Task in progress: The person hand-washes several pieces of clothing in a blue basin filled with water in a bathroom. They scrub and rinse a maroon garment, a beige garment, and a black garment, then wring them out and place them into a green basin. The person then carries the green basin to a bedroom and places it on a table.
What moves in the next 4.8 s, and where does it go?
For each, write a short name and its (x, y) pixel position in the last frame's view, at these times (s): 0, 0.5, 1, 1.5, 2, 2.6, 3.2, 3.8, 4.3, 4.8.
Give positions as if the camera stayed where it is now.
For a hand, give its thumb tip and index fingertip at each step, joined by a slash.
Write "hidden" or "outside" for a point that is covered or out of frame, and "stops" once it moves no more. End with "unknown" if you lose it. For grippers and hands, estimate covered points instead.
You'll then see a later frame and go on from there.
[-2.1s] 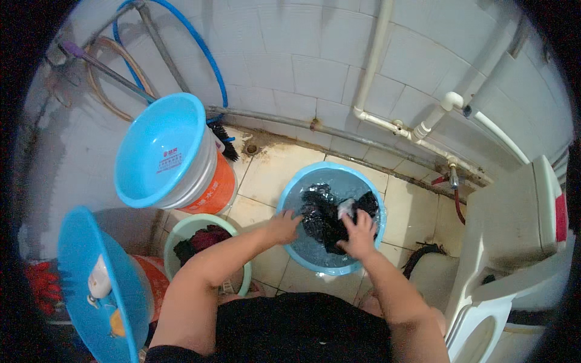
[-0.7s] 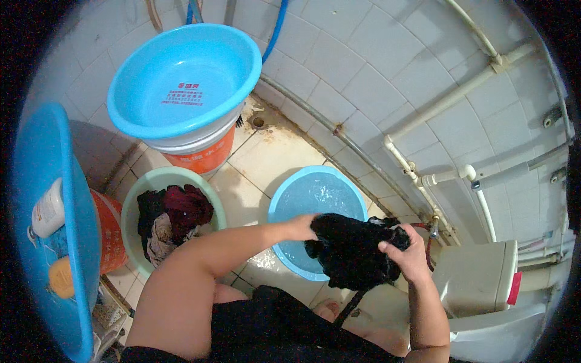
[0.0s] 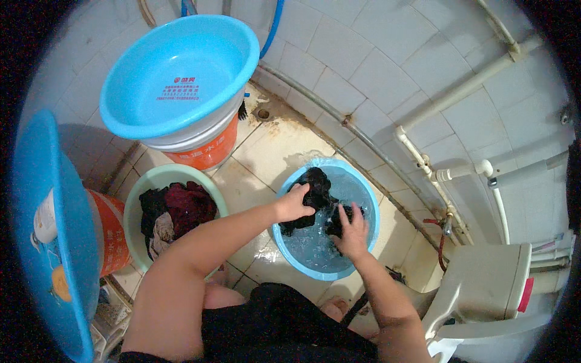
black garment: (318, 207) (319, 209) (320, 223) (336, 217) (312, 216) (322, 232) (315, 216) (308, 207) (308, 217) (314, 223)
left hand: (312, 212)/(310, 190) (308, 238)/(318, 227) (296, 226)/(303, 195) (306, 201)/(310, 191) (324, 187)/(326, 187) (320, 209)/(342, 172) (301, 180)/(308, 168) (280, 147)/(283, 148) (304, 186)/(307, 178) (282, 232)/(293, 228)
right hand: (337, 237)/(343, 205) (324, 219)/(334, 211) (339, 218)/(338, 205) (386, 207)/(380, 205) (337, 217)/(341, 207) (363, 237)/(360, 232) (363, 216)/(365, 206) (340, 230)/(347, 221) (317, 235)/(339, 211) (323, 240)/(325, 228)

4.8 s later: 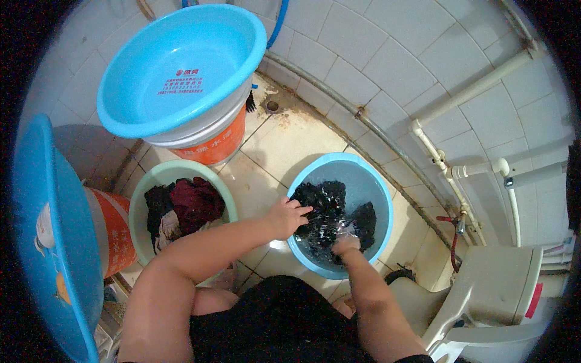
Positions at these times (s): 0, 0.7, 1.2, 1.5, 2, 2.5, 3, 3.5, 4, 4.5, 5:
black garment: (327, 219) (386, 215) (374, 235) (367, 245) (375, 243) (376, 243) (381, 253) (385, 261) (398, 255) (410, 268) (410, 270)
left hand: (294, 229)/(305, 224) (364, 248)/(369, 214) (396, 182)/(398, 165) (376, 192)/(379, 193) (369, 220)/(374, 209) (361, 203)/(346, 189) (381, 201)/(368, 211) (395, 241)/(405, 223) (342, 249)/(345, 237) (362, 247)/(369, 230) (365, 233)/(366, 227)
right hand: (335, 236)/(337, 223) (440, 208)/(428, 201) (436, 233)/(436, 217) (360, 269)/(392, 225) (404, 225)/(397, 215) (405, 251)/(425, 216) (420, 239)/(439, 216) (410, 244)/(412, 230) (470, 244)/(470, 237) (487, 281)/(485, 275) (479, 279)/(482, 273)

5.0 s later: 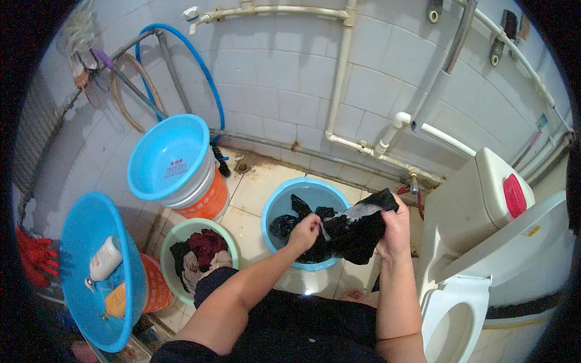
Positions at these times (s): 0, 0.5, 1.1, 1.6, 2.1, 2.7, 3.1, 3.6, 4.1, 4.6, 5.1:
black garment: (345, 231) (305, 216) (299, 222) (310, 219) (313, 224) (322, 170) (332, 99) (333, 207) (306, 235) (323, 236) (314, 230)
left hand: (318, 224)/(317, 219) (235, 161)/(230, 152) (228, 168)/(228, 161) (263, 180)/(272, 172) (290, 164)/(292, 164) unknown
right hand: (380, 204)/(377, 198) (368, 218)/(372, 204) (364, 218)/(372, 197) (363, 200)/(362, 197) (357, 199)/(352, 193) (334, 230)/(362, 185) (307, 210)/(307, 204) (388, 172)/(390, 154) (326, 223)/(322, 200) (299, 255)/(295, 233) (315, 227)/(310, 216)

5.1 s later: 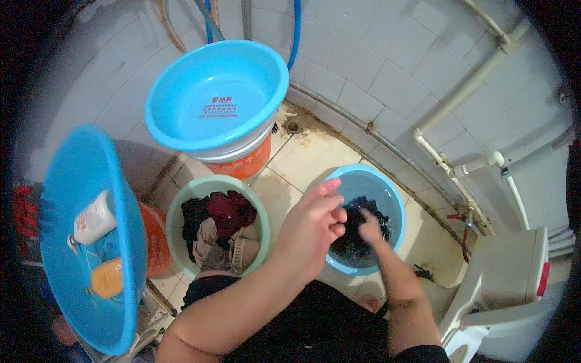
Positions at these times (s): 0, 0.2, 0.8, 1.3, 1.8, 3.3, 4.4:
black garment: (359, 227) (388, 217) (407, 222) (354, 219) (356, 217) (434, 216) (330, 232)
left hand: (340, 197)/(337, 183) (343, 199)/(343, 181) (332, 189)/(331, 169) (325, 186)/(324, 177) (330, 205)/(329, 196) (410, 101)/(409, 108) (321, 235)/(327, 229)
right hand: (362, 225)/(359, 210) (425, 202)/(427, 183) (462, 201)/(461, 164) (343, 241)/(353, 217) (351, 234)/(354, 219) (518, 203)/(509, 202) (352, 244)/(348, 237)

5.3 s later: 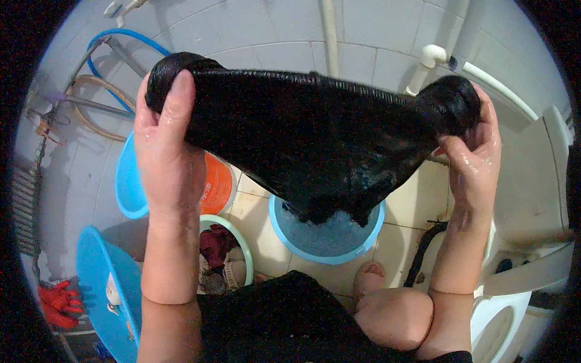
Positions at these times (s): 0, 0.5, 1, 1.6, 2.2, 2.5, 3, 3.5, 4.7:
black garment: (318, 141) (329, 197) (330, 208) (329, 194) (322, 148) (322, 187) (326, 198) (329, 208) (323, 205)
left hand: (183, 82)/(187, 64) (313, 215)/(311, 202) (322, 225)/(323, 216) (297, 184)/(293, 178) (194, 100)/(210, 89) (264, 155)/(257, 146) (319, 219)/(319, 199) (323, 218)/(319, 207) (300, 185)/(295, 172)
right hand: (443, 139)/(457, 86) (353, 216)/(337, 197) (335, 227)/(329, 216) (369, 174)/(364, 171) (418, 144)/(427, 101) (365, 182)/(363, 162) (342, 218)/(325, 201) (346, 216)/(337, 208) (339, 200)/(340, 178)

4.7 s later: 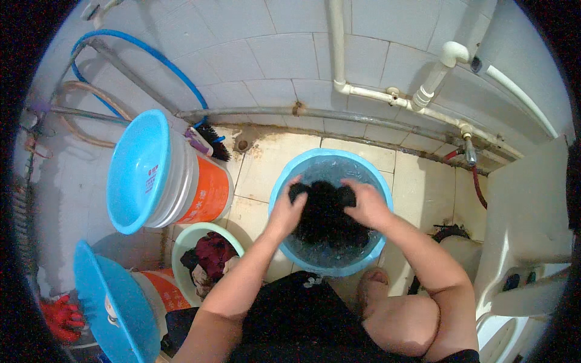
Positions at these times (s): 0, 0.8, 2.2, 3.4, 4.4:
black garment: (328, 214) (336, 228) (334, 209) (320, 187) (331, 218)
left hand: (302, 193)/(297, 179) (320, 217)/(319, 200) (330, 241)/(329, 226) (276, 162)/(271, 145) (321, 216)/(320, 204)
right hand: (345, 209)/(345, 185) (343, 214)/(337, 203) (350, 249)/(341, 234) (363, 170)/(367, 145) (342, 211)/(336, 196)

